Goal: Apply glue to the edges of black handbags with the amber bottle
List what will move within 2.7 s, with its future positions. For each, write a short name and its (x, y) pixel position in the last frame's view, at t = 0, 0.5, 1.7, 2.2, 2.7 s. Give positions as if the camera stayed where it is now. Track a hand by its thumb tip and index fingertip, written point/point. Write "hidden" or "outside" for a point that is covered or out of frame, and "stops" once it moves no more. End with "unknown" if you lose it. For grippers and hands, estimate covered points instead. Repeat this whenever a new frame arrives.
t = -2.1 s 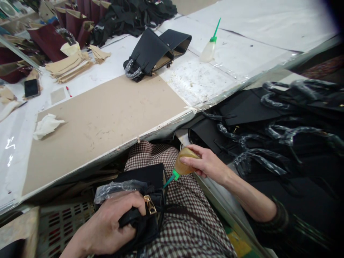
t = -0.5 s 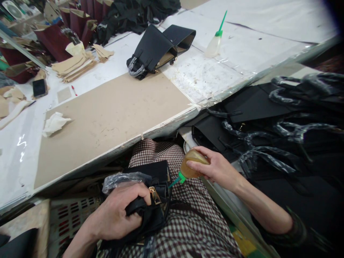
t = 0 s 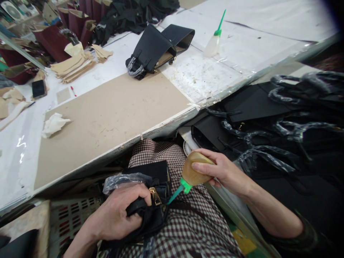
amber glue bottle with green nozzle: (197, 169) (200, 165) (173, 99) (169, 100) (169, 100)
black handbag with gold hardware: (142, 201) (140, 200) (132, 193) (123, 190) (123, 187)
left hand: (133, 212)/(147, 207) (130, 211)/(145, 206) (117, 209)/(122, 204) (109, 204)/(104, 202) (111, 198)/(106, 201)
right hand: (191, 164)/(189, 161) (198, 160)/(195, 158) (168, 106)/(177, 93) (176, 140)/(177, 134) (168, 171)/(163, 178)

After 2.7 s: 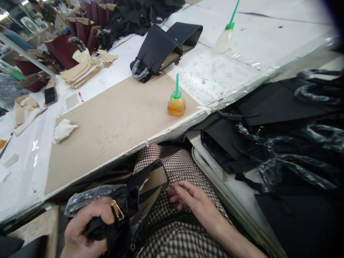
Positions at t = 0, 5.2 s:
black handbag with gold hardware: (126, 206) (116, 87)
right hand: (176, 185)/(171, 191) (123, 240)/(110, 255)

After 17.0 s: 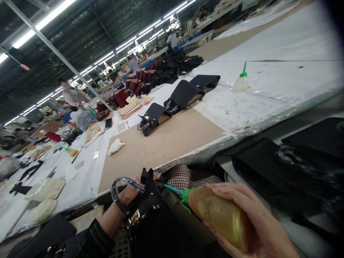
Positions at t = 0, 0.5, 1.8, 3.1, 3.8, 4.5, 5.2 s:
amber glue bottle with green nozzle: (216, 214) (234, 201) (230, 213) (233, 221) (234, 214) (229, 195) (225, 194)
black handbag with gold hardware: (157, 226) (166, 223) (171, 215) (172, 219) (170, 220) (173, 210) (172, 213)
left hand: (156, 182)/(154, 185) (161, 187)/(165, 182) (170, 184)/(171, 181) (172, 186)/(172, 183) (165, 195)/(170, 189) (168, 210)/(174, 216) (167, 219)/(176, 224)
right hand: (211, 218)/(214, 190) (230, 202)/(229, 180) (227, 219)/(216, 194) (237, 229)/(218, 198) (230, 216)/(222, 199) (223, 197)/(226, 181) (219, 198)/(220, 182)

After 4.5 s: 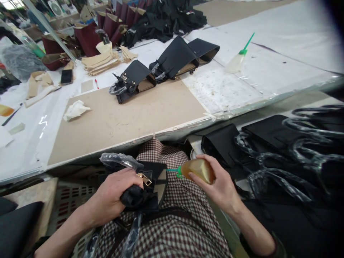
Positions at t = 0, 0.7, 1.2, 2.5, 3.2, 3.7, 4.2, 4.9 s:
amber glue bottle with green nozzle: (197, 171) (192, 169) (192, 174) (193, 190) (203, 205) (208, 201) (209, 187) (200, 177)
black handbag with gold hardware: (139, 188) (137, 189) (134, 194) (136, 196) (138, 197) (137, 195) stops
left hand: (133, 187)/(139, 194) (131, 195)/(140, 201) (126, 215)/(139, 220) (128, 219)/(141, 222) (133, 209)/(138, 218) (132, 206)/(137, 215) (136, 209)/(143, 218) (132, 207)/(142, 214)
right hand: (191, 173)/(197, 158) (186, 173)/(191, 158) (187, 175)/(190, 163) (189, 185)/(188, 178) (200, 199)/(195, 186) (208, 198)/(203, 184) (208, 182)/(203, 177) (199, 172)/(196, 168)

